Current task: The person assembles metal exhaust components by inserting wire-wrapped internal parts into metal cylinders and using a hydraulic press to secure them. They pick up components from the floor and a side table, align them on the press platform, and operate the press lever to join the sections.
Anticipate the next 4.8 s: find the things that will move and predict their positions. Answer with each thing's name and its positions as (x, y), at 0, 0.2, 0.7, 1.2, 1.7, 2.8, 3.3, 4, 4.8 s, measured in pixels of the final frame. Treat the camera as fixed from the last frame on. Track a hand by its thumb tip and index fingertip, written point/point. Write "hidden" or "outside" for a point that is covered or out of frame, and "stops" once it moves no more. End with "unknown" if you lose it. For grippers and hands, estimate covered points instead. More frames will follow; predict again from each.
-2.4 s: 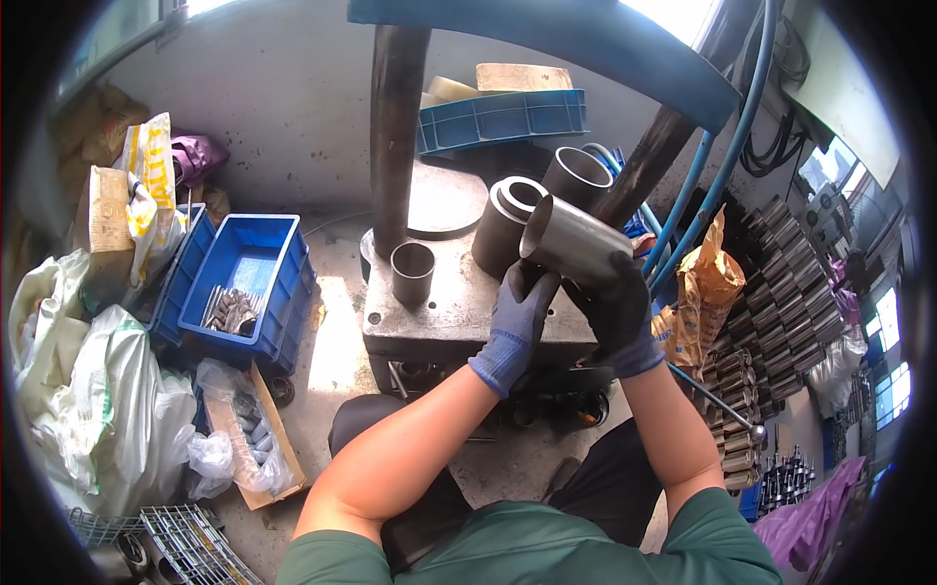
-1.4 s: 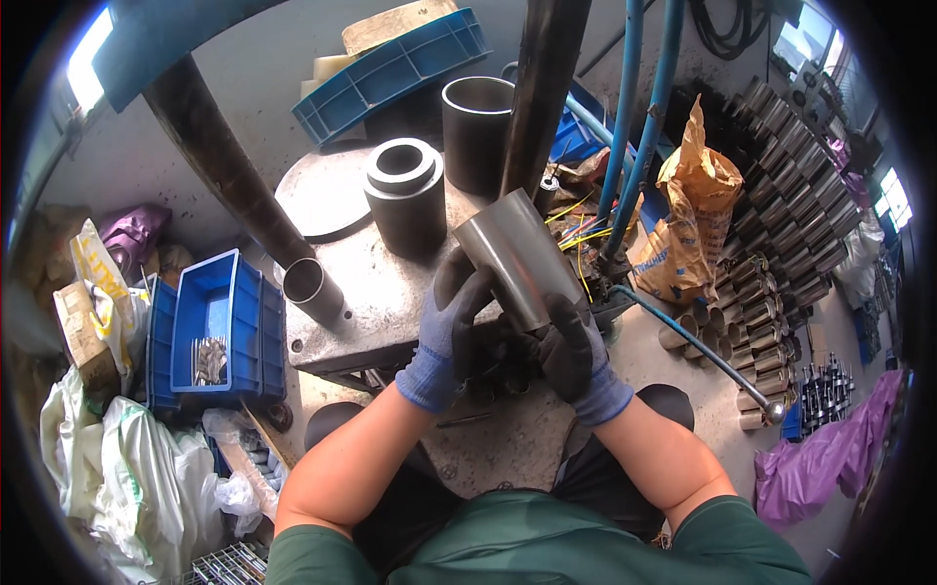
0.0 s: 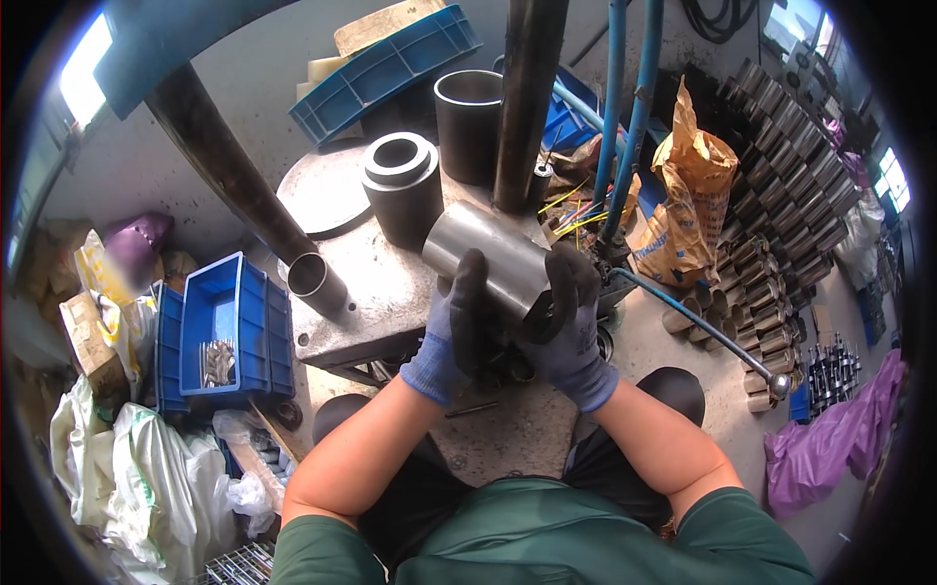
shiny steel cylindrical shell: (489, 262) (481, 254) (510, 281) (583, 351) (656, 425) hidden hidden hidden hidden
wide thick-walled steel sleeve: (404, 202) (404, 202) (404, 202) (404, 202) (404, 202) (404, 202) (411, 211) (499, 222) (498, 233)
wire-wound stator core: hidden hidden hidden hidden hidden hidden hidden (431, 220) (365, 294)
left hand: (499, 288)/(494, 243) (448, 252)/(503, 241) (524, 325)/(478, 230) (547, 381)/(561, 316) (526, 391)/(542, 360) (518, 372)/(524, 348) (375, 234)/(385, 229) (400, 217)/(385, 205) (391, 322)/(393, 280)
right hand: (515, 314)/(555, 251) (514, 325)/(563, 258) (599, 301)/(579, 264) (615, 347)/(602, 327) (660, 429)/(658, 432) (608, 345)/(603, 331) (384, 190)/(379, 139) (503, 240)/(532, 181) (548, 212)/(537, 192)

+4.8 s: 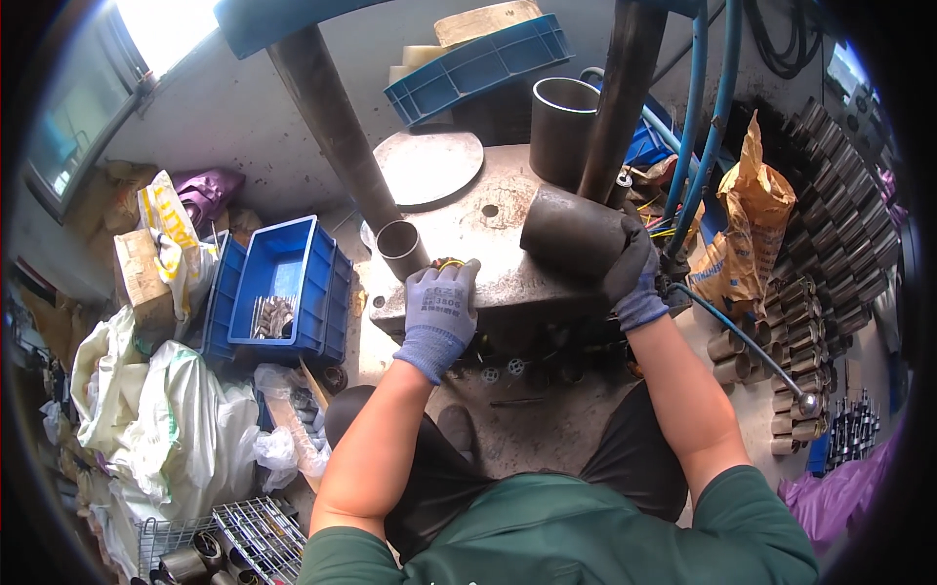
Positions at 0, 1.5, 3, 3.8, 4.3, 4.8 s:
wide thick-walled steel sleeve: (572, 233) (472, 193) (483, 190) stops
wire-wound stator core: (447, 268) hidden (719, 376) (638, 573) hidden hidden
left hand: (467, 298)/(476, 259) (451, 176)/(440, 161) (559, 390)/(586, 367) (517, 401)/(538, 377) (529, 395)/(544, 369) (449, 331)/(442, 323)
right hand: (624, 219)/(614, 199) (606, 238)/(610, 190) (717, 382)/(726, 376) (638, 567)/(644, 567) (684, 516)/(684, 516) (676, 331)/(670, 322)

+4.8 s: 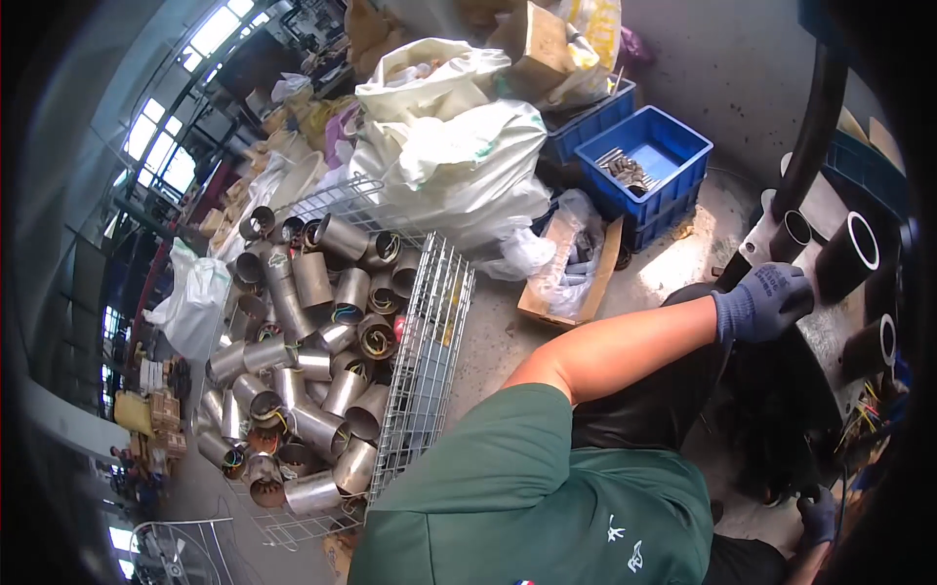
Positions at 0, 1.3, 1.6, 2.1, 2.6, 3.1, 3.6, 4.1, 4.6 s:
steel shell with wired stator: hidden hidden hidden (285, 300) (543, 145) (841, 382) (834, 401) (878, 356) (886, 226)
left hand: (798, 311)/(797, 303) (303, 322)/(274, 312) (295, 342)/(247, 330) (308, 312)/(277, 277) (540, 143)/(496, 108) (845, 356)/(855, 343) (845, 367)/(850, 386) (828, 408)/(828, 408) (774, 465)/(786, 450)
right hand: (804, 499)/(808, 489) (798, 462)/(808, 443) (799, 461)/(808, 442) (797, 462)/(804, 445) (797, 458)/(803, 434) (850, 416)/(829, 391) (854, 424)/(838, 388) unknown

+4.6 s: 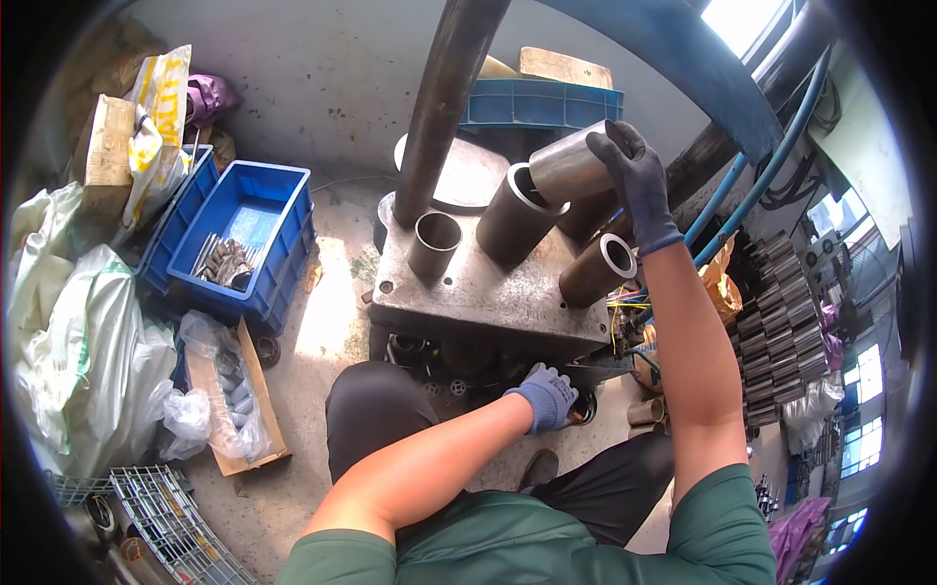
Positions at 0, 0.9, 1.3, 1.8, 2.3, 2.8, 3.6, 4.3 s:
thick hollow steel punch: (597, 271) (597, 271) (595, 274) (619, 284) (650, 166) (621, 119) (596, 106) (581, 102)
steel shell with wired stator: (577, 164) (557, 166) stops
blue press lever with ball knob: (649, 361) (649, 361) (649, 361) (649, 361) (649, 361) (649, 361) (649, 361) (674, 383)
left hand: (566, 421)/(565, 398) (556, 434)/(557, 409) (550, 438)/(551, 415) (550, 444)/(552, 420) unknown
right hand: (599, 134)/(611, 125) (618, 232)/(653, 206) (575, 280)/(617, 261) (625, 292)/(639, 267) (620, 171)/(675, 151) (605, 106)/(644, 93) (573, 110)/(602, 98) (767, 364)/(742, 353)

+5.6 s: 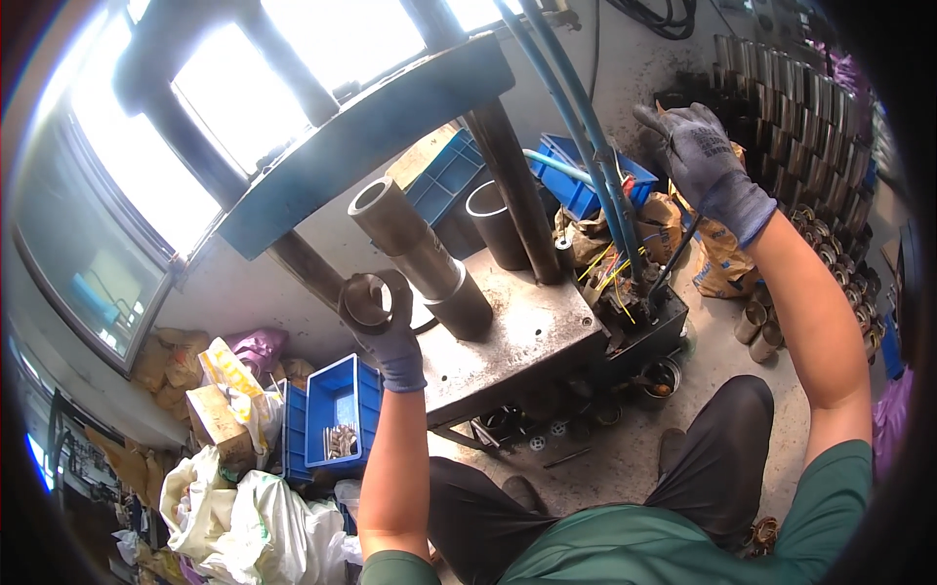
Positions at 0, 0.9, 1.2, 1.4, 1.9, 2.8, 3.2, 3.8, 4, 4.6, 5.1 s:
small thin-walled steel tube: (367, 303) (343, 189) (347, 171) (350, 173) (352, 180) (364, 192) (370, 198) (379, 207) (379, 211) (386, 222) (390, 230)
blue press lever with ball knob: (678, 250) (679, 252) (684, 311) (688, 348) stops
left hand: (404, 289)/(360, 281) (365, 175)/(335, 166) (375, 175)/(352, 182) (378, 175)/(351, 186) (380, 177)/(350, 188) (391, 189)/(358, 198) (394, 196)/(362, 201) (402, 206)/(371, 208) (401, 210)/(370, 216) (410, 219)/(376, 223) (416, 224)/(376, 221)
right hand: (648, 130)/(648, 120) (660, 157)/(666, 152) (711, 326)/(713, 299) (712, 448)/(721, 426) (713, 441)/(727, 420) (710, 441)/(730, 426) (713, 440)/(729, 422) (716, 443)/(726, 419) (709, 439)/(726, 421) (712, 438)/(728, 422) (713, 433)/(726, 406)

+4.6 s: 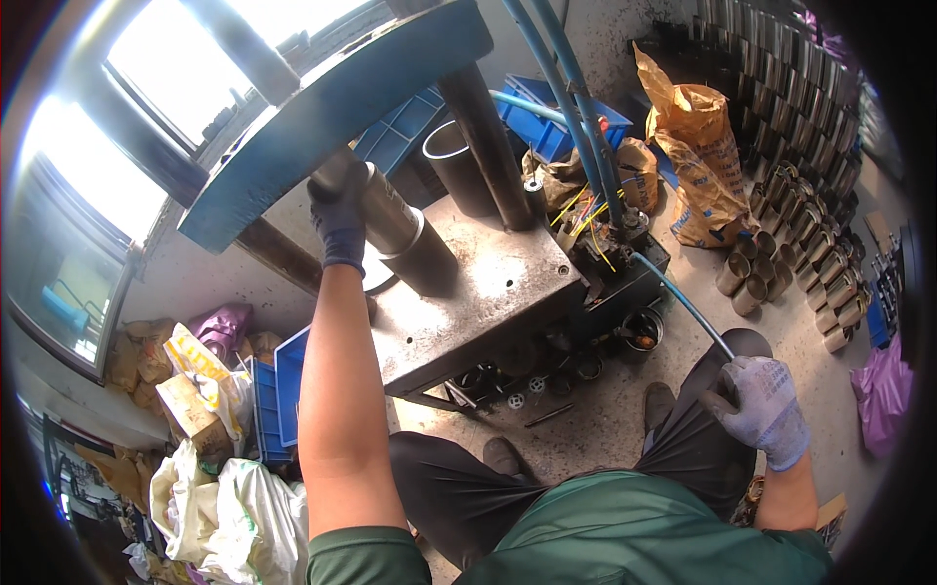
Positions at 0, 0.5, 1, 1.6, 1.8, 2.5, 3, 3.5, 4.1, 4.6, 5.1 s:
small thin-walled steel tube: (335, 173) (340, 182) (342, 180) (342, 188) (343, 188) (347, 194) (351, 193) (350, 199) (349, 190) (344, 186) (312, 220)
blue press lever with ball knob: (687, 303) (685, 300) (672, 223) (682, 298) (680, 290) (679, 290) (681, 290) (675, 288) (659, 191) (664, 186) (664, 194)
left hand: (361, 166)/(325, 175) (367, 172)/(325, 173) (369, 167)/(331, 172) (368, 169)/(330, 169) (368, 170)/(332, 171) (373, 170)/(333, 171) (379, 170)/(353, 170) (377, 170)/(359, 172) (369, 168)/(352, 165) (319, 170)/(331, 156) (331, 239)/(315, 223)
right hand: (711, 402)/(729, 386) (713, 397)/(727, 368) (680, 143)/(673, 105) (719, 393)/(735, 376) (725, 363)/(737, 354) (723, 372)/(729, 351) (725, 378)/(729, 354) (728, 371)/(726, 341) (625, 63)/(627, 49) (635, 65)/(635, 50) (658, 66)/(641, 49)

